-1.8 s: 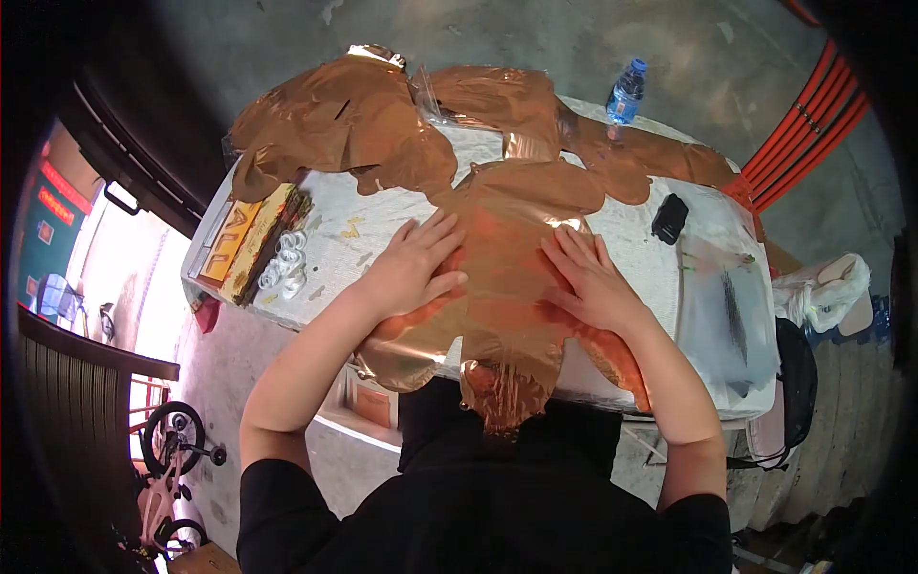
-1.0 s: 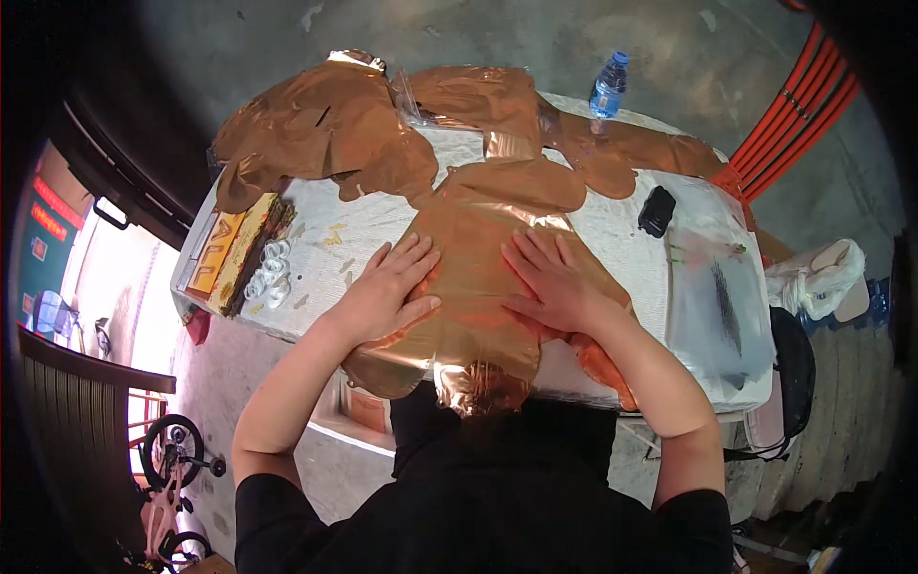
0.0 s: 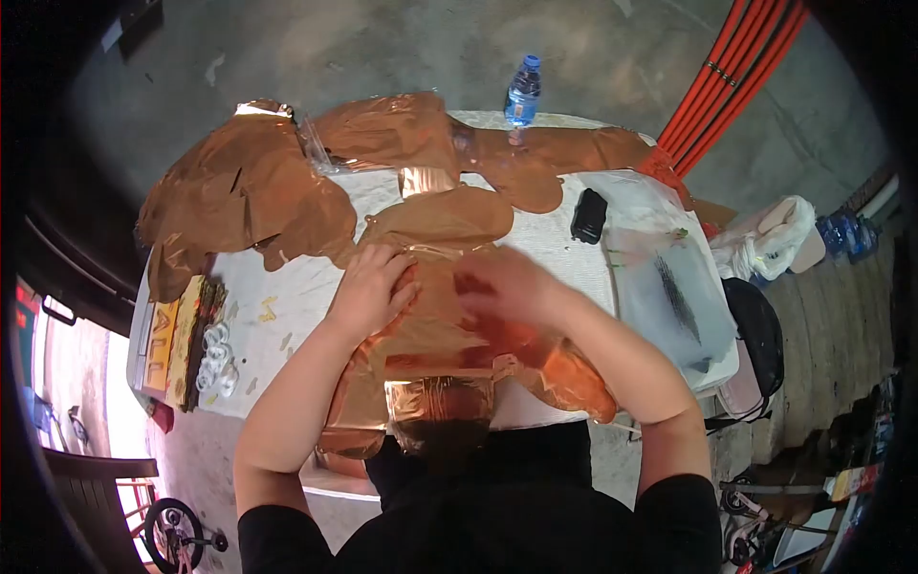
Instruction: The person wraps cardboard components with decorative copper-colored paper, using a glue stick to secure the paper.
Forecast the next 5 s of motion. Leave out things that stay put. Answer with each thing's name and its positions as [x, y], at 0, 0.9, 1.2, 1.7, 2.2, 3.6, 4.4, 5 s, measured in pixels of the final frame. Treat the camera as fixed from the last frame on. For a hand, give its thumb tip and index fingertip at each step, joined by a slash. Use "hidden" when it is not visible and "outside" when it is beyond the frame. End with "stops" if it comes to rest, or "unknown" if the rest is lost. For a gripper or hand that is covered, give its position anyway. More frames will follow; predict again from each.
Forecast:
small shaped copper foil sheet: [545, 155] [543, 147] [544, 146] [548, 153] [569, 134] [548, 154] stops
right hand: [469, 300]/[458, 261] [489, 163]/[489, 166] [468, 159]/[472, 161] [559, 173]/[558, 170] [584, 138]/[588, 140] [529, 158]/[528, 156] [527, 142]/[543, 156] [512, 150]/[523, 156]

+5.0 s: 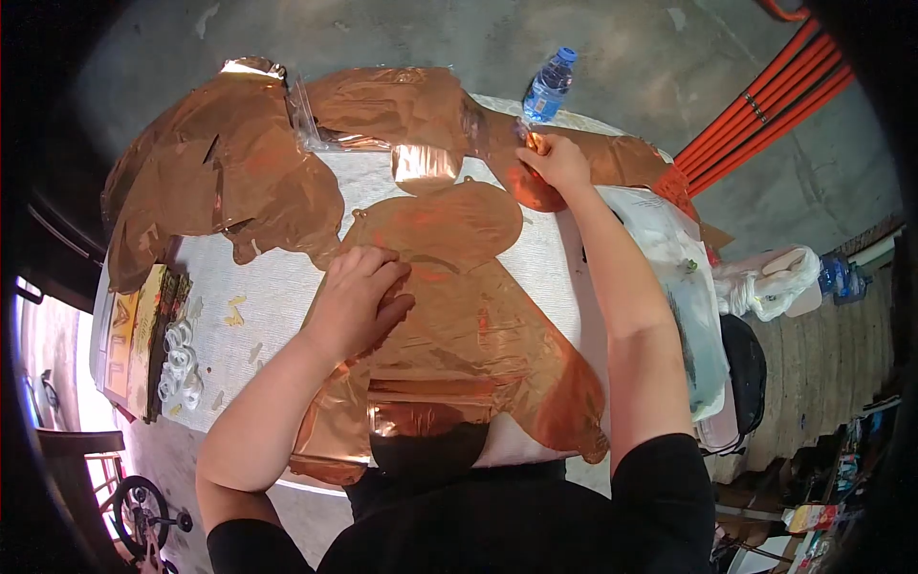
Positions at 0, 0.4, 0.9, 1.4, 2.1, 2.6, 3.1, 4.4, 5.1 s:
small shaped copper foil sheet: [567, 164] [568, 164] [567, 163] [567, 163] [567, 162] [566, 159] [566, 160] [749, 97] [464, 320]
right hand: [530, 149]/[540, 157] [531, 154]/[538, 158] [539, 151]/[543, 153] [538, 149]/[540, 154] [539, 150]/[541, 154] [525, 146]/[533, 144] [536, 127]/[540, 134] unknown

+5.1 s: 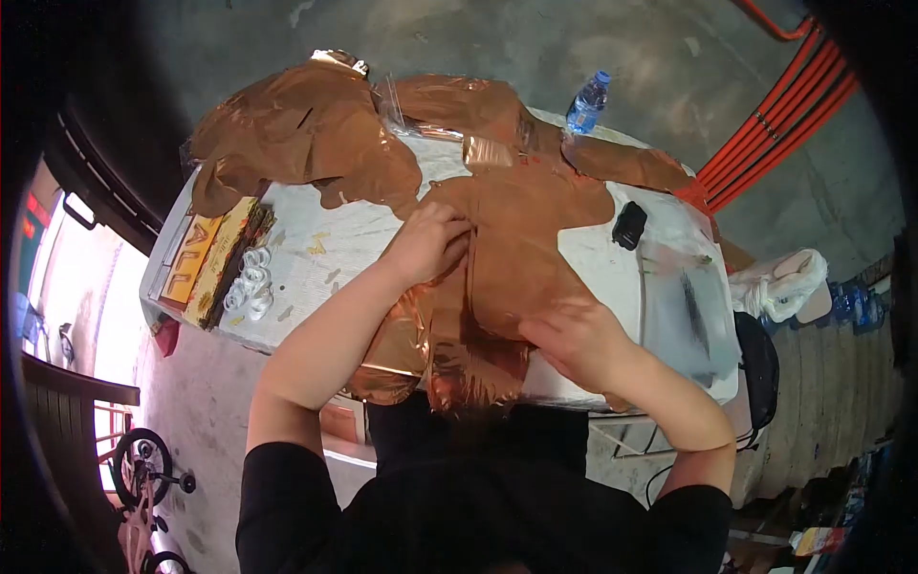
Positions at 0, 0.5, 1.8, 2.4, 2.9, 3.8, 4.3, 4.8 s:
small shaped copper foil sheet: [522, 247] [512, 274] [528, 242] [514, 242] [504, 276] [497, 286] stops
left hand: [462, 246]/[469, 229] [456, 244]/[464, 226] [428, 268]/[438, 250] [442, 284]/[446, 258] [438, 286]/[446, 261] [432, 285]/[442, 257] [433, 279]/[442, 254] [460, 214]/[442, 228]
right hand: [543, 355]/[524, 335] [496, 377]/[483, 366] [612, 175]/[609, 156] [563, 196]/[562, 191] [516, 388]/[506, 379] [497, 330]/[494, 270] unknown

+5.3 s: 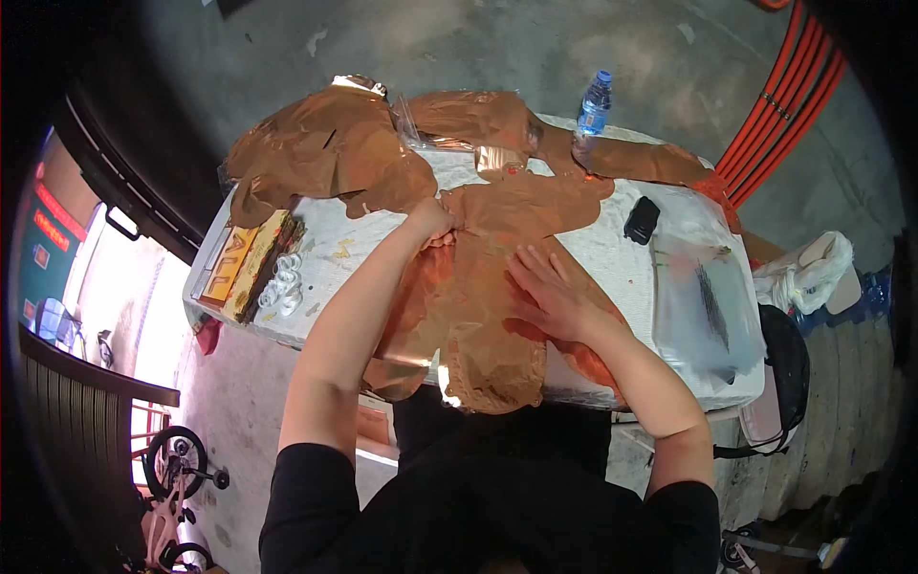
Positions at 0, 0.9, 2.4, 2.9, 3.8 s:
small shaped copper foil sheet: [499, 276] [491, 281] [482, 290] stops
left hand: [465, 223]/[456, 230] [440, 235]/[424, 255] [456, 385]/[469, 382] [455, 381]/[468, 384] [454, 385]/[469, 389]

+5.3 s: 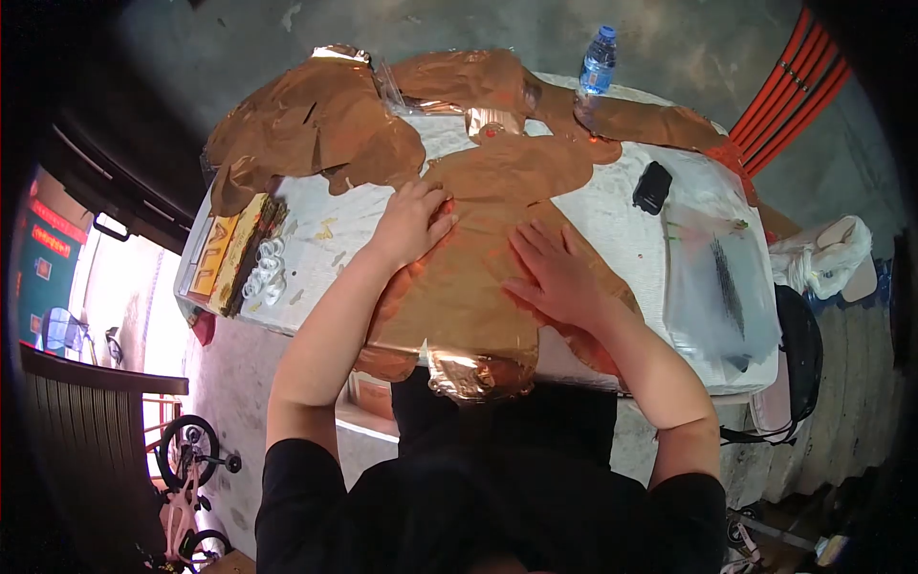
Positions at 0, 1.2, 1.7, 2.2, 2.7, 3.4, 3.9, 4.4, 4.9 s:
right hand: [509, 285]/[518, 234] [542, 266]/[535, 252] [539, 266]/[531, 249] [540, 268]/[533, 253] [541, 267]/[535, 250] [543, 265]/[535, 248] [541, 265]/[533, 247] [539, 266]/[531, 247] [526, 273]/[531, 248]

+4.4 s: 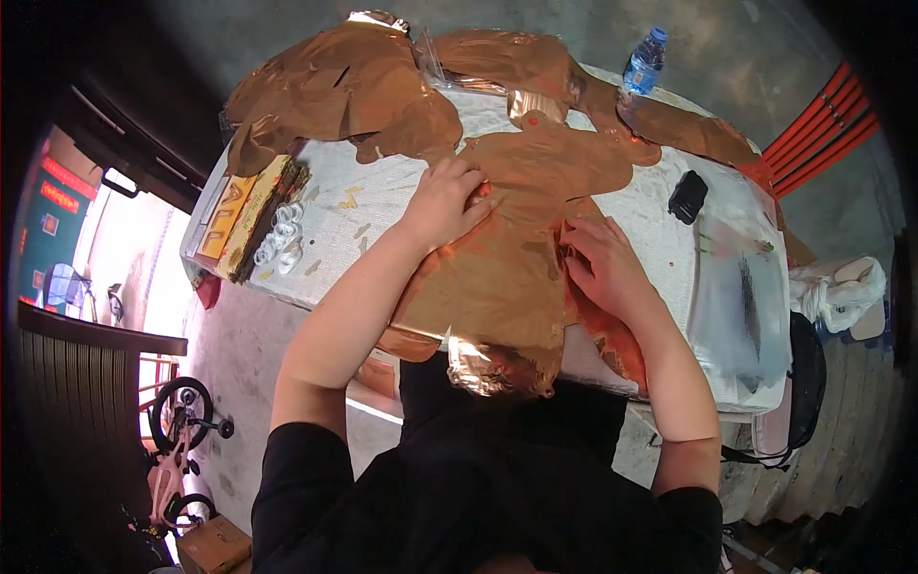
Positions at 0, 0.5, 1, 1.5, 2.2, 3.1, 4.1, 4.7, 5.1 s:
left hand: [484, 205]/[481, 180] [486, 204]/[482, 178] [489, 205]/[483, 184] [442, 276]/[445, 257] [439, 295]/[448, 260] [438, 289]/[447, 257] [439, 288]/[448, 258] [449, 223]/[456, 195] [537, 201]/[537, 189]
right hand: [574, 262]/[567, 241] [560, 268]/[567, 242] [559, 270]/[568, 239] [559, 272]/[567, 241] [561, 279]/[562, 236] [561, 295]/[563, 242] stops

